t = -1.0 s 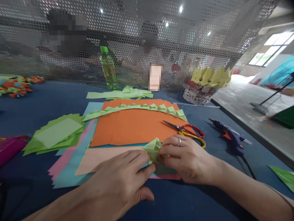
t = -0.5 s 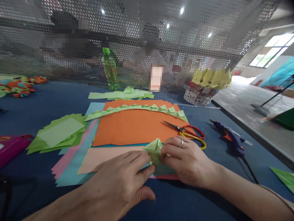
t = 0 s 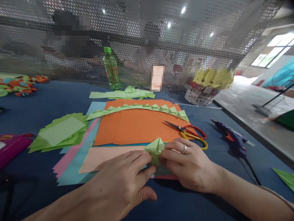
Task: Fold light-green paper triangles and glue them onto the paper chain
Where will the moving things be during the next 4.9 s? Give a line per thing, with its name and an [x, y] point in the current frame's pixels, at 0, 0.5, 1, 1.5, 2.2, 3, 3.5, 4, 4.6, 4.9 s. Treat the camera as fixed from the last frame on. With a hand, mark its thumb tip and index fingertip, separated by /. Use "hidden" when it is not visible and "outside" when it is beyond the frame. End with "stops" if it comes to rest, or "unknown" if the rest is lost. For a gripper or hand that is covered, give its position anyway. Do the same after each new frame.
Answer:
left hand: [160, 193]/[155, 171] [161, 193]/[156, 172] [158, 192]/[155, 173] [156, 183]/[154, 166] [158, 188]/[157, 172] [161, 199]/[159, 181] [158, 199]/[157, 177] [162, 200]/[162, 173] [163, 205]/[163, 174] [164, 205]/[161, 176]
right hand: [167, 162]/[167, 167] [166, 164]/[167, 169] [173, 149]/[156, 150] [170, 149]/[167, 156] [165, 161]/[160, 164] [168, 158]/[163, 167] [171, 162]/[164, 171] [170, 162]/[163, 170] [175, 159]/[165, 163] [158, 164]/[167, 156]

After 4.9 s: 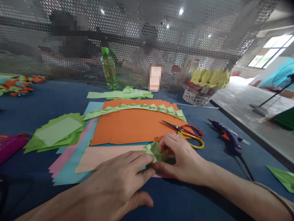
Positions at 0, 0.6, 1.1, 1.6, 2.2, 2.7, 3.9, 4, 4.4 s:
left hand: [159, 203]/[157, 175] [159, 203]/[157, 175] [157, 199]/[157, 174] [151, 186]/[153, 167] [156, 189]/[152, 171] [152, 194]/[152, 169] [153, 213]/[153, 175] stops
right hand: [154, 163]/[163, 155] [157, 157]/[162, 150] [163, 150]/[158, 143] [164, 150]/[162, 154] [159, 165]/[153, 166] [159, 162]/[154, 165] [158, 173]/[156, 168] [159, 170]/[157, 167] [159, 170]/[157, 168]

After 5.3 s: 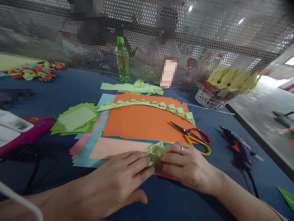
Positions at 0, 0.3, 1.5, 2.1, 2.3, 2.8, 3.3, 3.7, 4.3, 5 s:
light-green folded paper piece: [155, 153] [156, 154] [156, 154] [158, 155] [158, 156] [158, 158] [154, 168] [160, 154] [157, 158] [154, 155]
left hand: [153, 199]/[155, 171] [151, 203]/[155, 172] [153, 202]/[155, 173] [152, 202]/[154, 172] [151, 199]/[154, 173] [149, 191]/[155, 173] [148, 159]/[151, 151] [147, 158]/[152, 156] [147, 164]/[150, 168] [148, 156]/[148, 162]
right hand: [161, 171]/[164, 173] [162, 172]/[165, 173] [167, 168]/[164, 168] [180, 152]/[163, 149] [177, 152]/[157, 149] [167, 151]/[158, 141] [165, 158]/[156, 144] [170, 152]/[166, 158] [161, 167]/[164, 167] [160, 156]/[161, 159]

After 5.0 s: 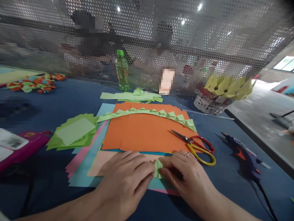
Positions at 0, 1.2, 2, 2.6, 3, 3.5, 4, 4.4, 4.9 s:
left hand: [151, 170]/[151, 177] [154, 179]/[155, 180] [157, 188]/[152, 186] outside/[154, 198] [158, 215]/[157, 192] [161, 220]/[157, 182] outside/[161, 188] [159, 214]/[156, 186] [154, 174]/[156, 169]
right hand: [163, 169]/[165, 172] [168, 167]/[168, 174] [169, 172]/[171, 170] [173, 172]/[171, 169] [176, 173]/[171, 170] [179, 174]/[170, 169] [165, 170]/[167, 165] [164, 172]/[162, 161] [163, 173]/[159, 161]

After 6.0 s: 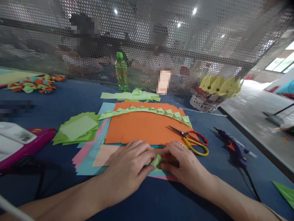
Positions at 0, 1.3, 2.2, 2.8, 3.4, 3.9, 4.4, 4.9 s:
left hand: [152, 164]/[154, 163] [153, 158]/[155, 162] [152, 162]/[154, 170] [150, 163]/[150, 172] [150, 163]/[152, 172] [152, 161]/[154, 166] [153, 158]/[155, 160] [152, 162]/[154, 169]
right hand: [163, 163]/[165, 160] [166, 162]/[164, 164] [168, 161]/[162, 166] [169, 163]/[164, 171] [166, 164]/[164, 172] [167, 160]/[160, 161] [164, 159]/[163, 163] [168, 162]/[164, 169]

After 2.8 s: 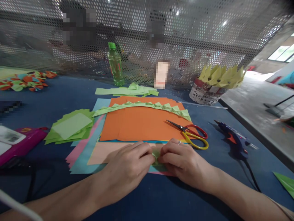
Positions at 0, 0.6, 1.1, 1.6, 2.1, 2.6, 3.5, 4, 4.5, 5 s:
left hand: [148, 159]/[147, 168] [148, 159]/[150, 168] [149, 158]/[151, 162] [150, 154]/[153, 156] [149, 158]/[152, 165] [148, 161]/[152, 166] [149, 166]/[154, 163] [145, 166]/[153, 163] [148, 173]/[157, 168] [150, 173]/[157, 168]
right hand: [167, 159]/[162, 167] [164, 160]/[162, 167] [165, 156]/[158, 157] [162, 155]/[161, 159] [166, 157]/[162, 165] [165, 157]/[163, 166] [169, 162]/[164, 168] [171, 163]/[168, 170] stops

